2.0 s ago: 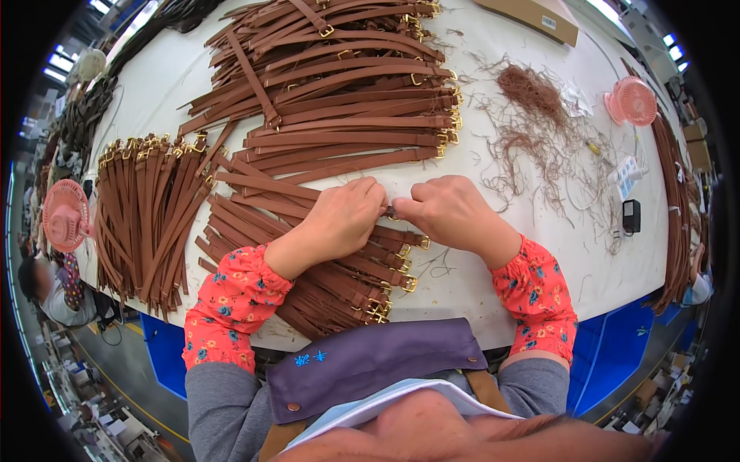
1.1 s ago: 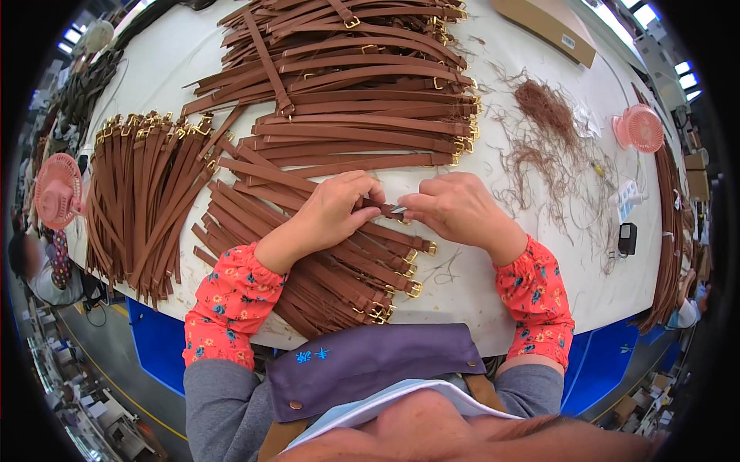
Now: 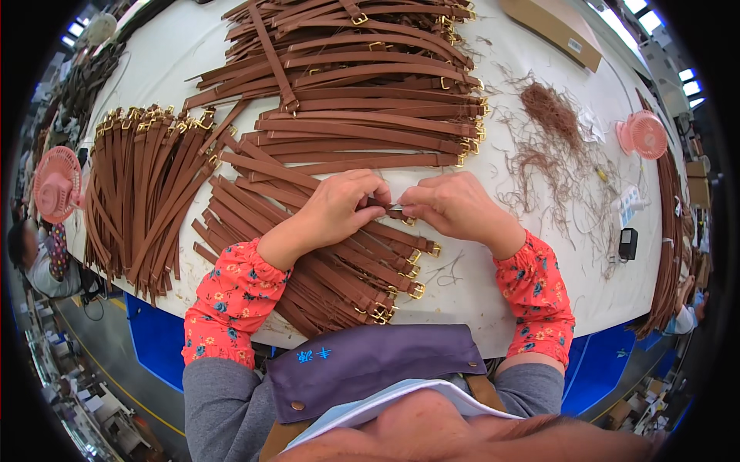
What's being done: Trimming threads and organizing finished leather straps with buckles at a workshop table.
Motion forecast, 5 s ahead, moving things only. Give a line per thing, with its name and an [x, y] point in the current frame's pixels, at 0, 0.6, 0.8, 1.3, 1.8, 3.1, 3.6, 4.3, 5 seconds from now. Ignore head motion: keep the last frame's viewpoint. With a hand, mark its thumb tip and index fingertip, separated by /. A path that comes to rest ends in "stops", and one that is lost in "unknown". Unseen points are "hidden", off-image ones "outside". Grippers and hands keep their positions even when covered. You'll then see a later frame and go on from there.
metal thread snips: [400, 208] [412, 215] [412, 218] [411, 218] [411, 219] [402, 214] [401, 214] [400, 215] [465, 162]
left hand: [379, 213]/[381, 200] [390, 218]/[393, 211] [391, 221]/[393, 214] [390, 220]/[392, 212] [389, 215]/[391, 210] [383, 216]/[382, 210] [386, 209]/[384, 203] [388, 213]/[387, 206] [375, 190]/[377, 176]
right hand: [409, 213]/[412, 207] [420, 221]/[421, 212] [421, 223]/[420, 214] [417, 222]/[423, 216] [420, 222]/[420, 214] [411, 221]/[416, 214] [409, 221]/[419, 215] [411, 220]/[420, 218] [453, 169]/[460, 143]

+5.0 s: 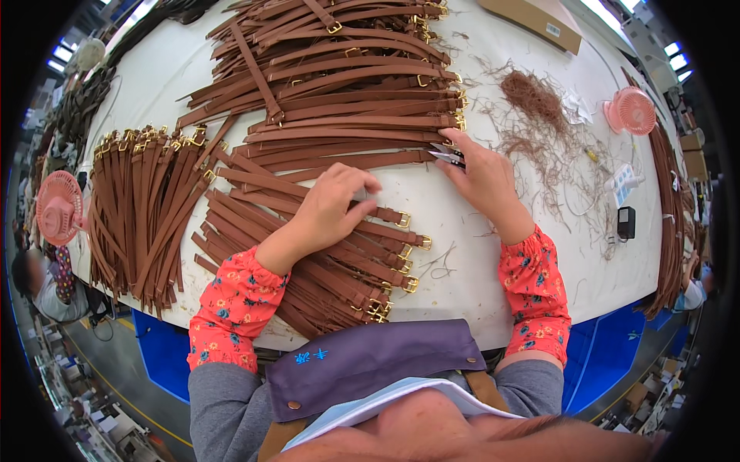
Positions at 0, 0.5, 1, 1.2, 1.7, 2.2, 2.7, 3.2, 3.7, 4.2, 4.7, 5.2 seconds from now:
metal thread snips: [450, 156] [441, 181] [441, 165] [436, 182] [404, 173] [416, 219] [416, 206] [414, 200] [418, 185] [421, 200] [393, 215] [388, 220]
brown leather strap with gold buckle: [306, 194] [324, 186] [340, 161] [340, 159] [340, 159] hidden hidden hidden hidden hidden hidden hidden
left hand: [363, 191]/[364, 177] [380, 231]/[391, 212] [378, 235]/[404, 213] [369, 232]/[393, 220] [368, 254]/[393, 241] [371, 231]/[378, 224] [360, 220]/[365, 215] [357, 228]/[361, 224] [363, 218]/[369, 214] [371, 222]/[380, 205] [368, 228]/[376, 217] [369, 229]/[374, 216]
right hand: [439, 164]/[443, 137] [441, 187]/[440, 168] [439, 173]/[438, 158] [430, 184]/[432, 165] [411, 182]/[406, 169] [421, 222]/[401, 209] [411, 218]/[411, 197] [412, 206]/[420, 195] [409, 200]/[409, 179] [412, 216]/[411, 195] [400, 218]/[395, 206] [399, 224]/[389, 214]

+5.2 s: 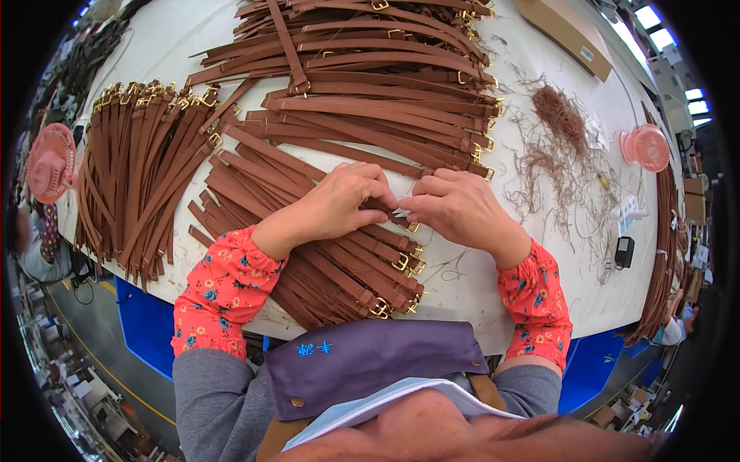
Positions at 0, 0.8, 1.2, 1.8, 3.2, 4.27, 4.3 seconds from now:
metal thread snips: [404, 213] [407, 205] [418, 221] [415, 220] [402, 213] stops
right hand: [414, 218]/[406, 207] [415, 211]/[414, 201] [425, 226]/[426, 215] [421, 225]/[422, 214] [411, 221]/[411, 210] stops

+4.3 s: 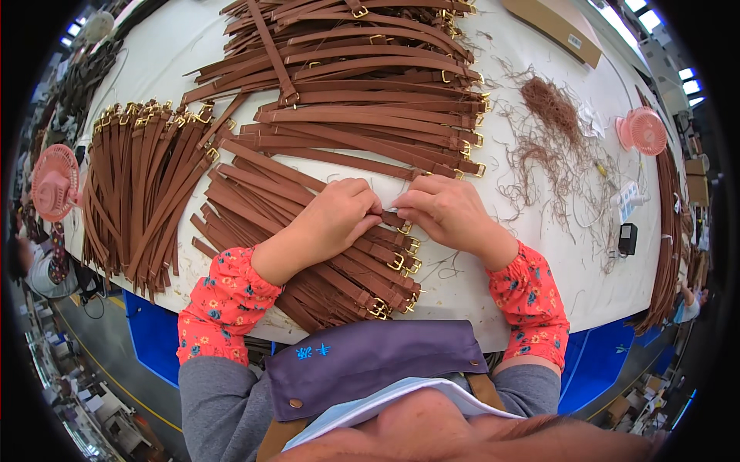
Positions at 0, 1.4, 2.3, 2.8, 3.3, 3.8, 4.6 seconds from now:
metal thread snips: [394, 210] [394, 215] [392, 214] [392, 214] [393, 212] [395, 208] [415, 233]
left hand: [376, 222]/[373, 212] [376, 218]/[376, 210] [373, 211]/[375, 205] [374, 217]/[370, 210] [376, 217]/[372, 211] [370, 206]/[369, 197] [369, 215]/[374, 201]
right hand: [402, 217]/[400, 209] [402, 220]/[407, 213] [412, 218]/[408, 217] [402, 221]/[403, 212] [401, 218]/[403, 211] [405, 213]/[404, 207] [419, 230]/[409, 221]

